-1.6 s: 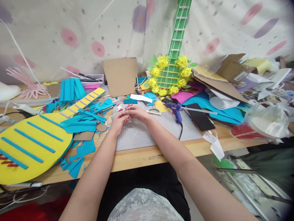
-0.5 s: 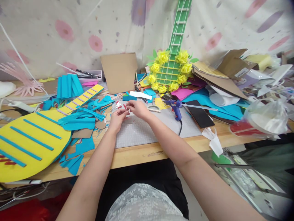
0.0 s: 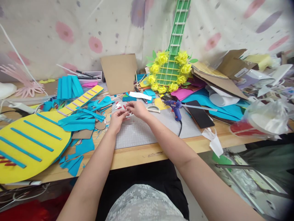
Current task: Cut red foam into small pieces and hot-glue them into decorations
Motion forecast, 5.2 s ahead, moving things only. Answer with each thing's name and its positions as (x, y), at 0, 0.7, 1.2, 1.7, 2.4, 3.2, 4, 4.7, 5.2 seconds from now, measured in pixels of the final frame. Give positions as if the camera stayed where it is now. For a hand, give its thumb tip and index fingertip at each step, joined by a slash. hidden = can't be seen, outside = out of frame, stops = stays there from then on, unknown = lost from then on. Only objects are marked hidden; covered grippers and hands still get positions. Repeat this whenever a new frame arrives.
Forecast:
small red-and-white foam peg: (125, 108) (125, 108) (124, 108) (125, 108) (123, 107) (117, 106) hidden hidden hidden
left hand: (129, 113)/(128, 112) (129, 112)/(128, 112) (129, 112)/(127, 112) (129, 112)/(128, 112) (127, 111)/(125, 111) (115, 109)/(115, 111) (121, 104)/(121, 103) (126, 100)/(126, 99) (129, 102)/(128, 103)
right hand: (127, 108)/(125, 109) (127, 108)/(126, 109) (126, 107)/(125, 109) (127, 108)/(125, 109) (127, 107)/(127, 108) (153, 106)/(152, 107) (151, 108)/(152, 110) stops

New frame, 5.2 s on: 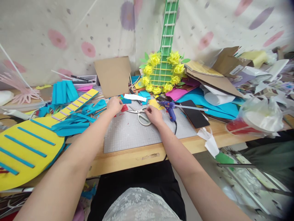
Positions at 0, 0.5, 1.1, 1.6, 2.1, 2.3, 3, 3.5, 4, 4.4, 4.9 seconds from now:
blue hot glue gun: (169, 107) (169, 107) (169, 107) (169, 107) (169, 107) (169, 107) (169, 107) (168, 107) (170, 100) (140, 103) (135, 106)
red foam square: (124, 109) (124, 106) (128, 109) (128, 116) (128, 114) (129, 114) (131, 117) stops
small white foam peg with red tip: hidden hidden hidden hidden (109, 110) (107, 105) (120, 110) stops
left hand: (123, 105)/(123, 105) (122, 104)/(122, 105) (124, 108)/(123, 110) (109, 110)/(107, 110) (109, 111)/(108, 112) (107, 106)/(107, 107) (121, 114)/(120, 111) stops
right hand: (145, 110)/(146, 112) (145, 110)/(146, 112) (129, 108)/(132, 101) (130, 115)/(129, 110) (130, 112)/(129, 107) (130, 112)/(130, 106) (133, 112)/(133, 108) (162, 115)/(171, 119) (164, 104)/(166, 105) (135, 107)/(139, 111) (129, 111)/(134, 113)

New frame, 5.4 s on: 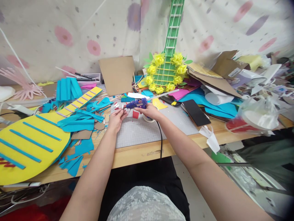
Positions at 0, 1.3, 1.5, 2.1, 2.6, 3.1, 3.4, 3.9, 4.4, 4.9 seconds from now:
blue hot glue gun: (138, 104) (138, 103) (138, 104) (138, 103) (145, 98) (168, 102) stops
right hand: (135, 108)/(137, 109) (134, 107)/(138, 109) (134, 108)/(137, 108) (134, 107)/(136, 106) (141, 103)/(143, 103) (163, 104)/(167, 105) (165, 106)/(171, 104) (138, 111)/(135, 109) (136, 110)/(136, 109) (136, 108)/(136, 107)

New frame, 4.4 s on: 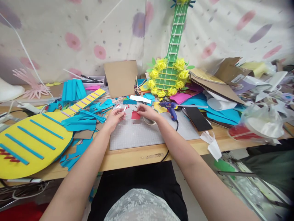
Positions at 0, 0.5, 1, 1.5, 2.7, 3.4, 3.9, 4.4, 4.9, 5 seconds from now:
red foam square: (136, 115) (138, 112) (137, 108) (137, 108) (135, 108) (134, 109) (134, 108) (130, 104) stops
left hand: (126, 112)/(124, 110) (129, 113)/(127, 110) (127, 112)/(125, 109) (132, 112)/(124, 107) (133, 114)/(125, 108) (133, 114)/(125, 108) (133, 114)/(125, 108) (130, 109)/(122, 106) (126, 107)/(125, 107) (126, 108)/(125, 108)
right hand: (137, 113)/(137, 112) (138, 110)/(137, 109) (137, 109)/(142, 106) (136, 106)/(140, 104) (134, 108)/(137, 106) (134, 108)/(137, 106) (134, 108)/(137, 106) (130, 110)/(135, 107) (131, 112)/(135, 109) (131, 113)/(135, 110)

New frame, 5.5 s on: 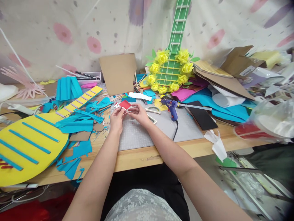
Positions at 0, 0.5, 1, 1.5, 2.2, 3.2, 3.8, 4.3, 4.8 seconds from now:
red foam square: (125, 105) (127, 106) (127, 106) (128, 107) (128, 108) (132, 108) (134, 110) (131, 110) (128, 109)
left hand: (125, 108)/(123, 108) (126, 107)/(124, 107) (127, 108)/(126, 107) (128, 108)/(127, 108) (130, 108)/(128, 109) (134, 109)/(131, 110) (136, 112)/(134, 111) (132, 111)/(130, 110) (129, 111)/(127, 110)
right hand: (127, 114)/(131, 107) (127, 110)/(131, 103) (129, 109)/(134, 104) (127, 111)/(132, 106) (131, 109)/(133, 105) (131, 109)/(134, 103) (132, 109)/(136, 103) (140, 107)/(141, 104) (149, 117)/(150, 113)

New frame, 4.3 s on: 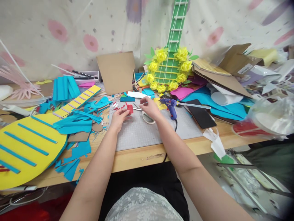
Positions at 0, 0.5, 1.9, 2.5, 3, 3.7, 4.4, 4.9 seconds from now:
white-handled scissors: (144, 113) (144, 113) (143, 115) (143, 113) (154, 113) stops
small white foam peg with red tip: (127, 108) (125, 109) (123, 108) (125, 109) (126, 107) (129, 108) (133, 108) (134, 108)
right hand: (139, 106)/(140, 103) (149, 117)/(149, 112) (138, 119)/(146, 119) (145, 113)/(145, 109) (127, 109)/(129, 102) (133, 109)/(129, 104) (134, 108)/(136, 97) (137, 106)/(136, 99)

